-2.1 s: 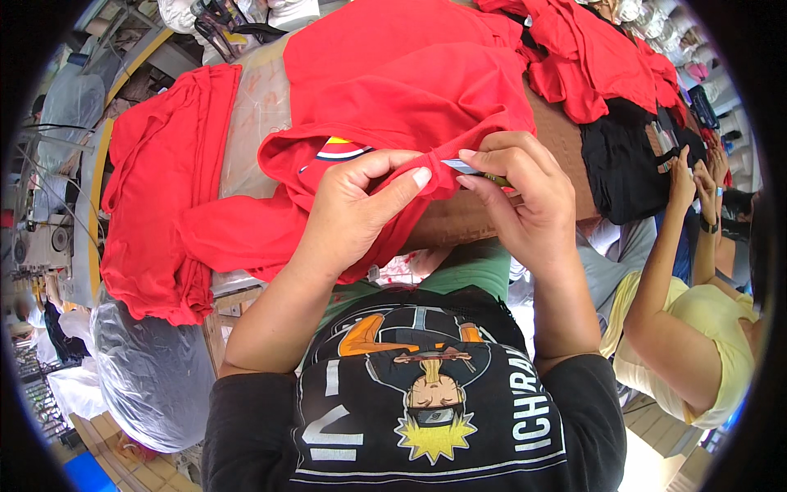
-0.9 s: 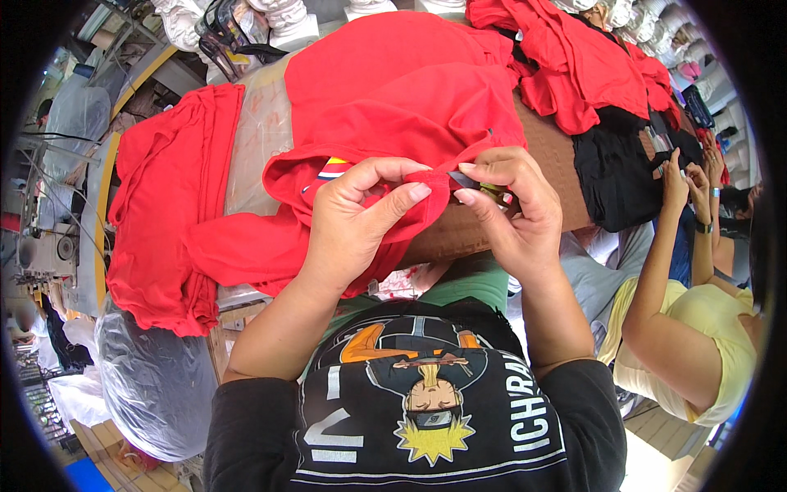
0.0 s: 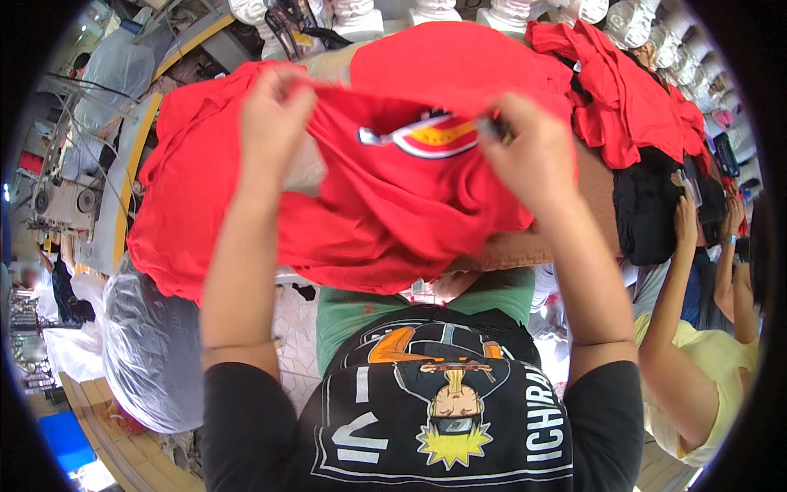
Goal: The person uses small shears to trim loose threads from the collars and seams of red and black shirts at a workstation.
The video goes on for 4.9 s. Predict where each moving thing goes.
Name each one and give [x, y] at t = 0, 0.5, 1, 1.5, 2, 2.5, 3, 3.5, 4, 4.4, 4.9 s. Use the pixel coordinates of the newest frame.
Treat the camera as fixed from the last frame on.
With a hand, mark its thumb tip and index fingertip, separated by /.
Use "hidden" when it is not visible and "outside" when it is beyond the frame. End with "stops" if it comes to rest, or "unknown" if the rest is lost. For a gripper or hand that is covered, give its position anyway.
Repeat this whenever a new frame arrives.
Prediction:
red T-shirt with printed logo: [400, 191] [447, 165] [482, 181] [489, 178] [495, 182] [489, 188] [494, 188] [493, 188] [546, 189] [510, 185] [522, 186]
yellow-handled thread snips: [494, 128] [625, 91] [548, 209] [545, 191] [555, 204] [540, 211] [551, 201] [547, 200] [576, 206] [543, 201] [551, 209]
left hand: [313, 86]/[310, 72] [476, 294]/[493, 234] [492, 189]/[498, 163] [504, 190]/[510, 152] [514, 196]/[536, 168] [513, 176]/[512, 170] [521, 169]/[513, 168] [520, 169]/[516, 169] [565, 234]/[529, 234] [495, 161]/[510, 148] [504, 172]/[508, 166]
right hand: [478, 118]/[494, 110] [608, 88]/[616, 82] [523, 206]/[523, 204] [518, 181]/[518, 179] [533, 187]/[531, 187] [518, 203]/[519, 199] [537, 202]/[542, 192] [535, 202]/[541, 193] [552, 201]/[560, 189] [519, 197]/[517, 192] [523, 204]/[524, 195]

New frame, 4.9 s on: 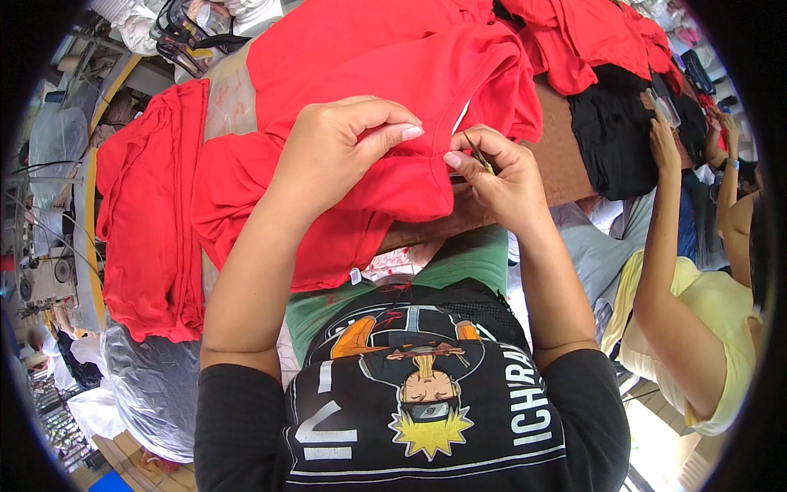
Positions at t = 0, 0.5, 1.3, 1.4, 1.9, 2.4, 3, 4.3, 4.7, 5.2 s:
red T-shirt with printed logo: [375, 157] [374, 157] [366, 150] [365, 151] [361, 155] [364, 155] [366, 153] [356, 159] [357, 157] [354, 166]
yellow-handled thread snips: [482, 160] [471, 165] [478, 182] [478, 185] [479, 193] [481, 193] [481, 194] [469, 172] [465, 170] [510, 166]
left hand: [405, 132]/[410, 123] [413, 126]/[419, 128] [314, 208]/[333, 240] [332, 195]/[345, 214] [386, 172]/[387, 165] [394, 160]/[401, 155] [408, 195]/[416, 176] [414, 170]/[416, 165] [413, 171]/[414, 162] [389, 214]/[379, 212]
right hand: [444, 162]/[446, 151] [444, 173]/[461, 151] [443, 180]/[447, 160] [446, 182]/[448, 163] [449, 191]/[447, 169] [449, 191]/[450, 170] [449, 190]/[450, 171] [465, 183]/[475, 164] [460, 180]/[474, 163] [504, 178]/[514, 147]

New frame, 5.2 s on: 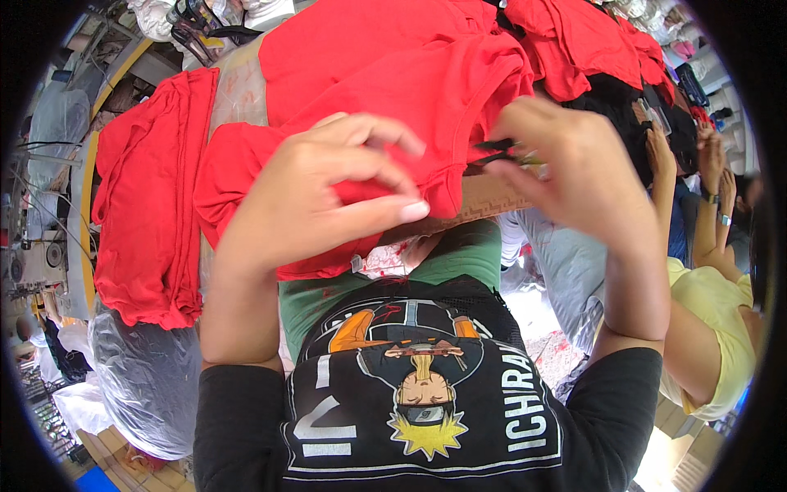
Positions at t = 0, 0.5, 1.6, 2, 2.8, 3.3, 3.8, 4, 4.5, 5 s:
yellow-handled thread snips: [514, 154] [486, 173] [491, 153] [465, 157] [474, 166] [472, 156] [473, 150] [473, 148] [453, 174] [544, 138]
left hand: [406, 186]/[395, 187] [420, 172]/[419, 141] [419, 147]/[420, 149] [417, 142]/[418, 142] [415, 143]/[415, 142] [407, 138]/[408, 135] [393, 121]/[401, 128] [391, 117]/[402, 127] [396, 118]/[405, 126] [476, 228]/[471, 222]
right hand: [509, 165]/[519, 137] [458, 189]/[470, 182] [474, 163]/[481, 142] [438, 169]/[440, 150] [458, 173]/[465, 160] [455, 171]/[456, 147] [443, 160]/[450, 148] [443, 160]/[452, 138] [440, 186]/[448, 165] [498, 142]/[512, 116]

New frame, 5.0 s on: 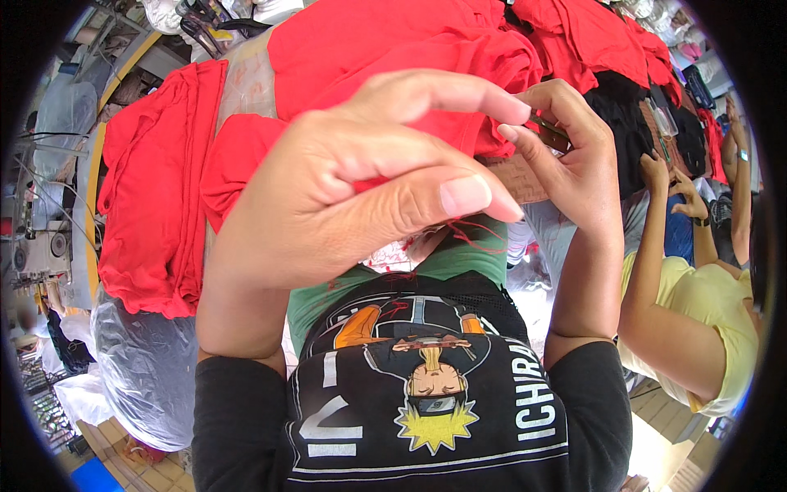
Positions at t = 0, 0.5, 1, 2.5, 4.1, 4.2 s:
yellow-handled thread snips: [547, 127] [477, 167] [483, 174] [468, 163] [539, 121] [539, 121]
left hand: [479, 202]/[475, 203] [408, 176]/[402, 163] [413, 172]/[420, 156] [408, 166]/[411, 149] [471, 347]/[499, 316] [472, 347]/[499, 317]
right hand: [502, 131]/[515, 106] [443, 176]/[444, 150] [445, 166]/[447, 150] [447, 175]/[458, 155] [501, 331]/[497, 307] [501, 331]/[497, 307]

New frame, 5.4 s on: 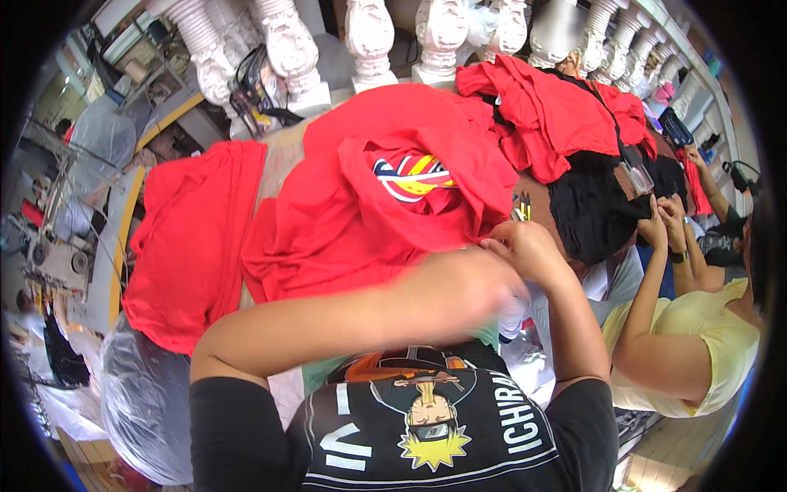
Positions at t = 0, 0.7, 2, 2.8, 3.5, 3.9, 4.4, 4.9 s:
red T-shirt with printed logo: [375, 209] [351, 152] [369, 219] [385, 212] [387, 200] [384, 209] stops
left hand: [505, 322]/[511, 304] outside [276, 208]/[278, 210] [380, 176]/[381, 188] [423, 354]/[432, 356] outside outside/[561, 454] outside/[560, 467]
right hand: [487, 244]/[494, 240] [447, 209]/[441, 139] [465, 207]/[483, 238] [451, 232]/[467, 247] [451, 233]/[463, 247] [449, 233]/[462, 248] [450, 233]/[461, 242] [452, 231]/[464, 241]

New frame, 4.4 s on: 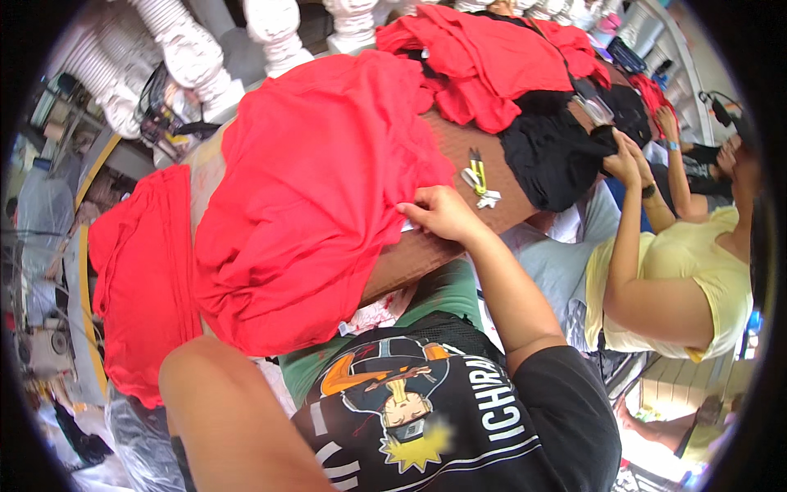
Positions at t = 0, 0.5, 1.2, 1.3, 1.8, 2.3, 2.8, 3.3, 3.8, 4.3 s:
red T-shirt with printed logo: [314, 203] [317, 203] [310, 213] [302, 216] [341, 172] [291, 135] [274, 120] [300, 183] [198, 307] [116, 304]
left hand: outside/[557, 475] outside/[558, 482] [220, 220]/[208, 222] [212, 211]/[213, 216] [169, 175]/[184, 165] [36, 145]/[63, 131] [94, 223]/[109, 211] [232, 274]/[227, 267] [59, 355]/[63, 335] [182, 401]/[190, 396]
right hand: [399, 210]/[415, 216] [401, 207]/[417, 214] [413, 184]/[410, 190] [429, 148]/[416, 147] outside outside [529, 92]/[519, 88] [460, 185]/[470, 198] outside [156, 75]/[156, 83]

